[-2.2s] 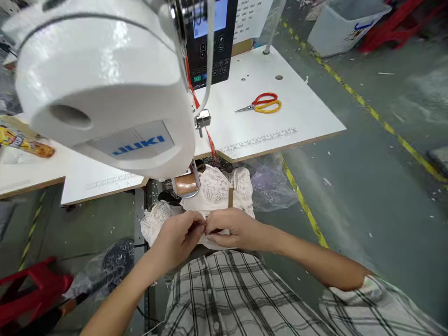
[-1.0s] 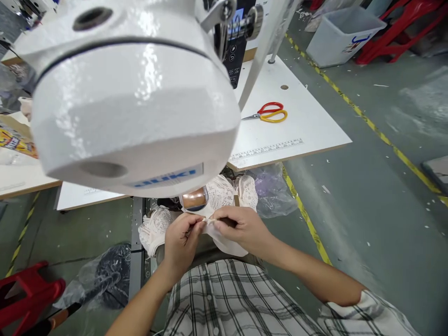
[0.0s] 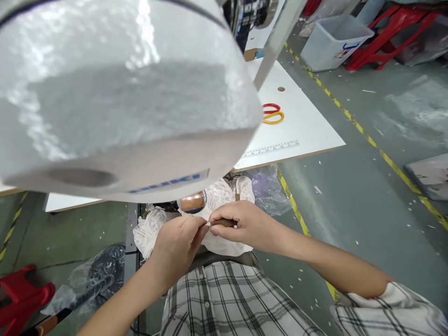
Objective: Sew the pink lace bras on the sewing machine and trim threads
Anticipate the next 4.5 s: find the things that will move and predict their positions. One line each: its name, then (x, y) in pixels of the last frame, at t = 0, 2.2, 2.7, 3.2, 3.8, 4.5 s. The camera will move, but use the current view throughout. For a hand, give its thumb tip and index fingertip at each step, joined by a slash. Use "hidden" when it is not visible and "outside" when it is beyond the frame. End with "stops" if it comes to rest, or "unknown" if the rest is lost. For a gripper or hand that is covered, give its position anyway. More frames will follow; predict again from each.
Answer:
pale pink lace bra: (221, 207) (238, 233) (232, 225) (210, 217) (199, 233) (194, 235)
left hand: (205, 228)/(205, 232) (186, 214)/(190, 192) (183, 211)/(185, 198) (177, 212)/(175, 207) (160, 240)/(166, 251) (165, 226)/(172, 225)

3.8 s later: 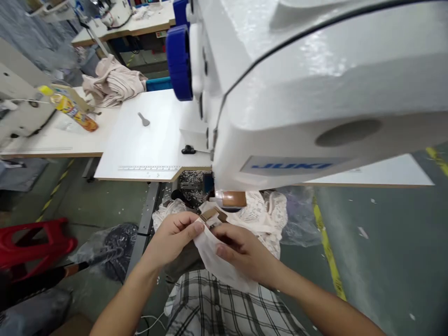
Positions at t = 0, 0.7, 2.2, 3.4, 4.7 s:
pale pink lace bra: (242, 229) (225, 231) (219, 241) (236, 218) (261, 211)
red and yellow scissors: hidden hidden (249, 251) (238, 239) (313, 144)
left hand: (203, 223)/(204, 235) (199, 214)/(203, 215) (201, 218)/(204, 228) (209, 209)/(208, 219) (242, 214)/(234, 229)
right hand: (214, 252)/(209, 245) (213, 226)/(213, 218) (168, 271)/(169, 252) (238, 243)/(233, 225) (256, 212)/(237, 211)

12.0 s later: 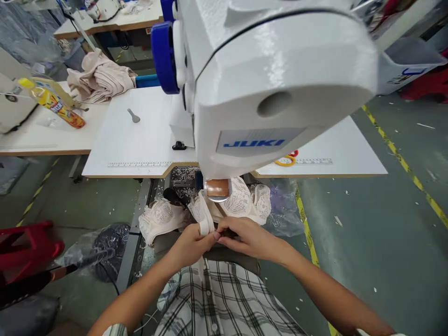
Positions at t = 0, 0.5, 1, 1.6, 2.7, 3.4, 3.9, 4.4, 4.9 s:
pale pink lace bra: (225, 207) (225, 202) (229, 199) (235, 200) (244, 197) (244, 197) (241, 198) (225, 198) (227, 198)
left hand: (218, 232)/(207, 244) (207, 214)/(207, 214) (215, 217)/(209, 226) (223, 221)/(218, 225) (230, 223)/(223, 229) (233, 216)/(226, 211) (215, 215)/(215, 210) (212, 221)/(218, 195) (211, 206)/(219, 188)
right hand: (221, 238)/(221, 235) (219, 222)/(216, 217) (220, 219)/(220, 219) (228, 224)/(232, 228) (236, 226)/(233, 224) (236, 221)/(232, 222) (238, 219)/(236, 221) (231, 187)/(247, 183) (228, 186)/(247, 181)

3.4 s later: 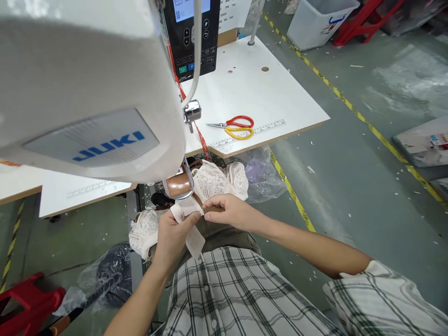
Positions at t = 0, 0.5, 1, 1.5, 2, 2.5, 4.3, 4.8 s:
pale pink lace bra: (207, 189) (202, 191) (182, 199) (186, 199) (181, 195) (183, 196) (205, 197) (199, 193)
left hand: (200, 212)/(197, 208) (181, 218)/(185, 211) (182, 225)/(174, 199) (179, 208)/(177, 190) (177, 205)/(177, 184) (176, 208)/(177, 186) (180, 201)/(174, 177) (184, 200)/(175, 178)
right hand: (204, 216)/(203, 217) (202, 216)/(203, 217) (183, 187)/(195, 179) (181, 186)/(195, 177) (183, 180)/(180, 182) (191, 183)/(180, 183) unknown

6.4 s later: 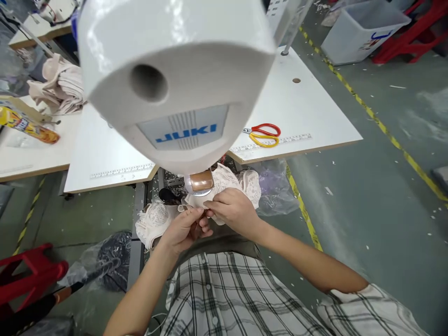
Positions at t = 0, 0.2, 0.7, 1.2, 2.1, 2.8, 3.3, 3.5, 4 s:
pale pink lace bra: (217, 191) (216, 193) (218, 191) (212, 199) (208, 198) (208, 201) (207, 199) (206, 201) (211, 199)
red and yellow scissors: (260, 134) (260, 134) (260, 134) (261, 158) (227, 229) (235, 229) (218, 224) (222, 227) hidden
left hand: (204, 207)/(208, 215) (199, 207)/(200, 219) (198, 202)/(196, 214) (190, 203)/(194, 213) (192, 212)/(196, 219) (190, 207)/(190, 218) (188, 207)/(190, 219) (186, 206)/(187, 217) (187, 203)/(192, 215)
right hand: (211, 207)/(206, 203) (209, 209)/(208, 198) (222, 189)/(216, 187) (258, 167)/(261, 159) (230, 235)/(222, 219) (238, 236)/(230, 218) (219, 231)/(213, 215) (225, 231)/(217, 218) unknown

